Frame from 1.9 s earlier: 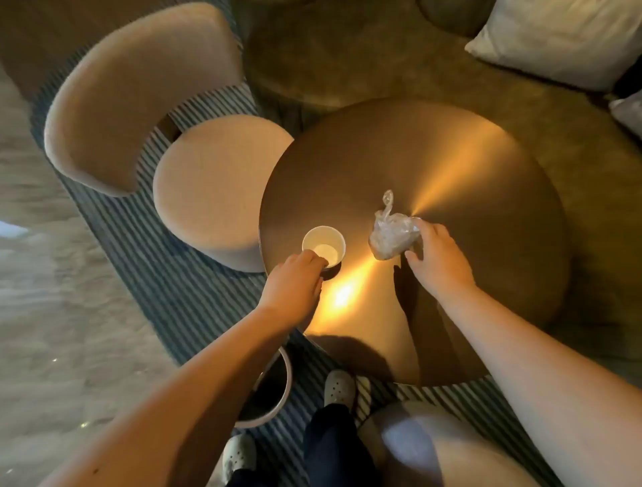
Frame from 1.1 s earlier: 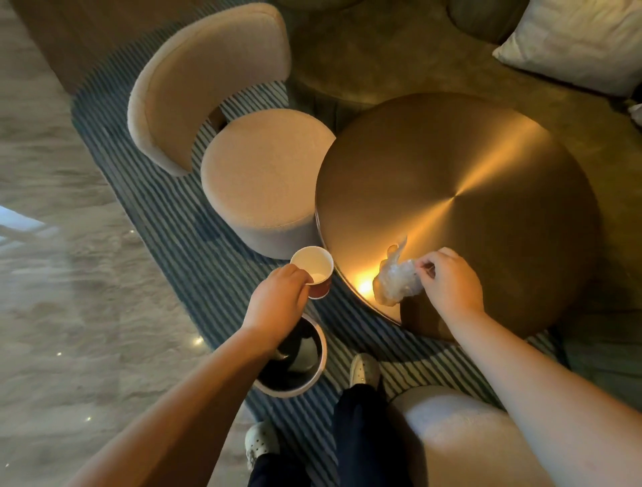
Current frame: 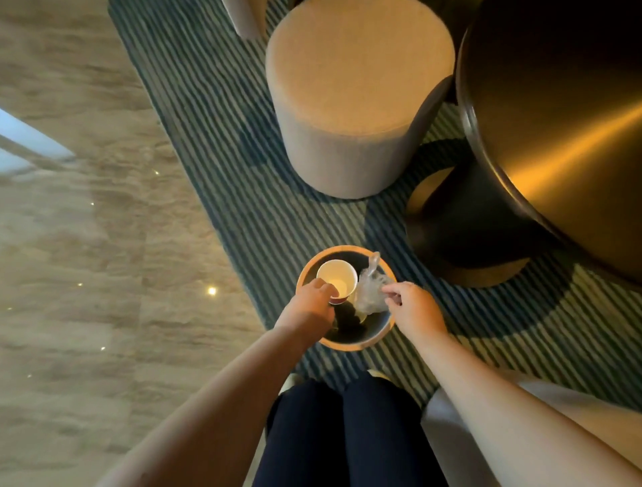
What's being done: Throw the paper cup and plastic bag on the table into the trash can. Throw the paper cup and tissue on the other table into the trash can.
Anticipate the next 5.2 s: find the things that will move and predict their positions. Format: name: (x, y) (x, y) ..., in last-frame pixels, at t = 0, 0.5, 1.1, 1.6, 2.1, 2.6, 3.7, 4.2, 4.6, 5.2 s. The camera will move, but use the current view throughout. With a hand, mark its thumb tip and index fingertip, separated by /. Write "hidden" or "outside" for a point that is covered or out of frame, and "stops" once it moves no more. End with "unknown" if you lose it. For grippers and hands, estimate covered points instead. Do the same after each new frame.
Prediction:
red paper cup: (337, 280) (336, 330) hidden hidden hidden hidden hidden hidden hidden hidden
crumpled clear plastic bag: (371, 290) (354, 300) hidden hidden hidden hidden hidden hidden hidden hidden
left hand: (329, 301)/(339, 286) (325, 220)/(311, 158) unknown
right hand: (386, 298)/(379, 286) (422, 211)/(424, 177) unknown

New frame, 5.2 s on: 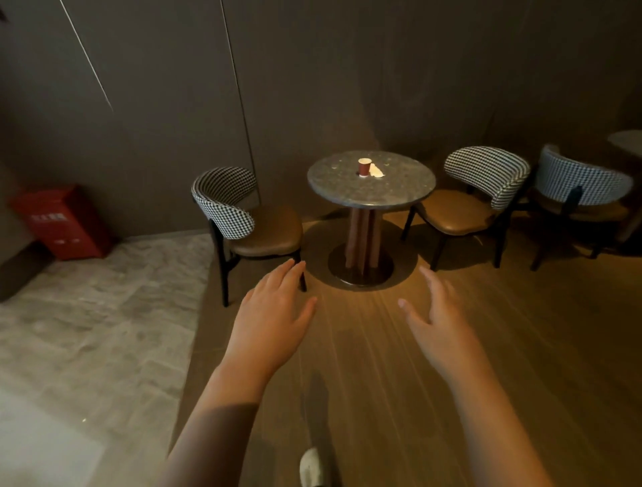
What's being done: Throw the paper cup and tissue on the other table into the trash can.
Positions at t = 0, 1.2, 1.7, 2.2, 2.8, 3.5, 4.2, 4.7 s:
red paper cup: (364, 167) (364, 167) (364, 167) (364, 167) (366, 168) (411, 147) (467, 243) outside
white tissue: (376, 171) (376, 171) (376, 171) (376, 171) (376, 173) (426, 152) (429, 251) outside
left hand: (316, 294)/(303, 254) (362, 139)/(357, 130) (365, 149)/(363, 142) (363, 167)/(364, 163) (363, 162)/(363, 163) (403, 144)/(406, 143) (451, 231)/(455, 231) outside
right hand: (400, 296)/(423, 259) (389, 145)/(395, 140) (383, 157)/(387, 153) (377, 175)/(378, 171) (379, 176)/(377, 178) (422, 152)/(425, 147) (416, 272)/(423, 273) outside

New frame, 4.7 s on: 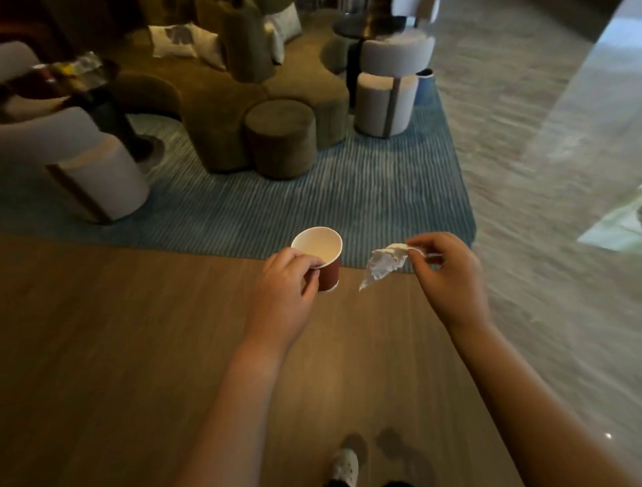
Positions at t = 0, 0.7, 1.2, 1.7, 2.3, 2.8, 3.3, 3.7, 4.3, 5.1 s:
red paper cup: (319, 257) (447, 106) (446, 62) (460, 36) (478, 12) outside outside outside (426, 34) (417, 65)
white tissue: (384, 264) (475, 139) (471, 82) (476, 59) (488, 32) (473, 19) (467, 12) (458, 17) (431, 51) (418, 80)
left hand: (312, 274)/(317, 263) (449, 108)/(450, 106) (447, 62)/(449, 59) (459, 35)/(461, 33) (479, 10)/(479, 9) outside outside outside (427, 33)/(426, 35) (419, 66)/(417, 67)
right hand: (411, 251)/(409, 244) (496, 116)/(495, 112) (487, 56)/(486, 53) (493, 31)/(493, 29) (506, 5)/(506, 4) outside outside outside (438, 26)/(437, 25) (426, 55)/(425, 56)

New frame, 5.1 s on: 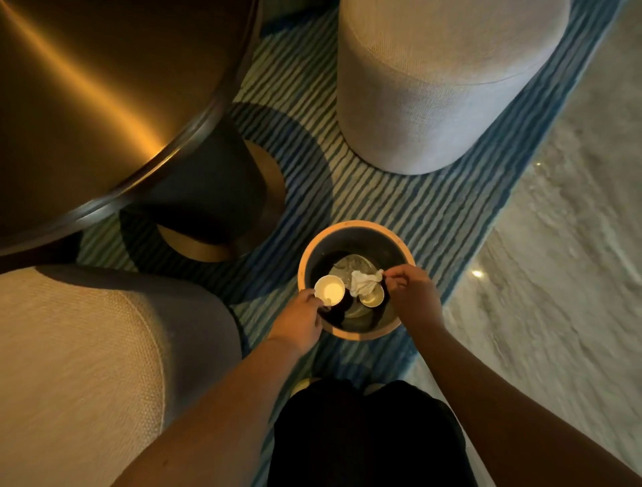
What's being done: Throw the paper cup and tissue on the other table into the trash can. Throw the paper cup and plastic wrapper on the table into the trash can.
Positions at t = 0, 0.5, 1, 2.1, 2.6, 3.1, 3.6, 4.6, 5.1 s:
red paper cup: (330, 291) (334, 310) (334, 310) hidden hidden hidden hidden hidden hidden
white tissue: (365, 281) (363, 301) (363, 301) hidden hidden hidden hidden hidden hidden

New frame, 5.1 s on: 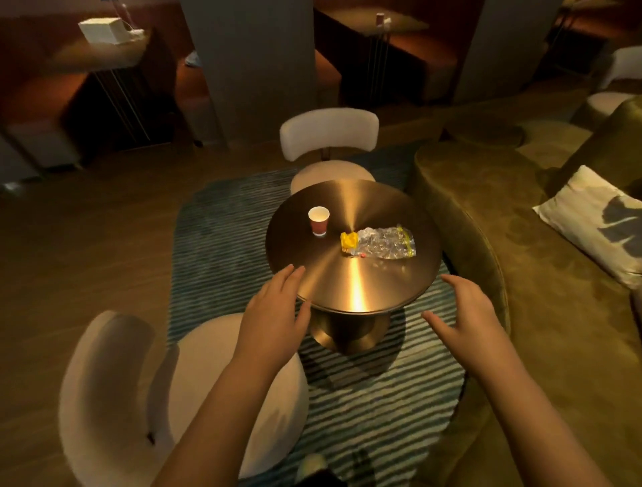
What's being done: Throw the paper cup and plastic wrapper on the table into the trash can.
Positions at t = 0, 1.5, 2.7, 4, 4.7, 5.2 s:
red paper cup: (319, 221) (320, 220) outside hidden hidden hidden
clear and yellow plastic wrapper: (379, 242) (364, 234) hidden hidden hidden hidden
left hand: (308, 297)/(301, 261) (323, 223)/(326, 220) outside unknown
right hand: (421, 312)/(441, 273) (389, 230)/(388, 228) unknown

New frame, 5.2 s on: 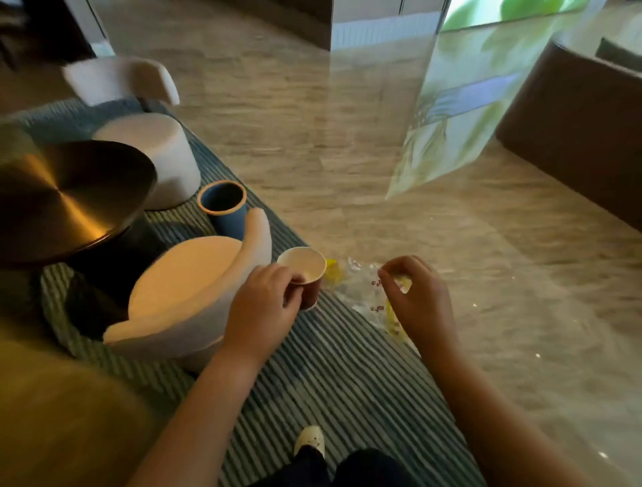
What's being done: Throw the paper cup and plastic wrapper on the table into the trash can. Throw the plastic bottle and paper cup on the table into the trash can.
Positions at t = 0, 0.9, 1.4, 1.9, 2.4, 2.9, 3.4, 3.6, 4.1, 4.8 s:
red paper cup: (303, 275) (263, 120) (216, 114) (214, 158) (215, 167) (192, 89) hidden hidden hidden hidden
clear and yellow plastic wrapper: (369, 294) (297, 113) (242, 105) (226, 147) (221, 159) (198, 85) hidden hidden hidden hidden
left hand: (297, 290)/(299, 281) (263, 142)/(263, 137) (221, 127)/(220, 123) (217, 163)/(216, 163) (216, 170)/(211, 171) (176, 79)/(155, 78) outside outside (623, 52)/outside unknown
right hand: (381, 274)/(384, 276) (295, 113)/(296, 109) (244, 104)/(243, 103) (225, 147)/(224, 145) (220, 158)/(220, 158) (173, 76)/(162, 69) outside outside (579, 64)/(624, 46) unknown

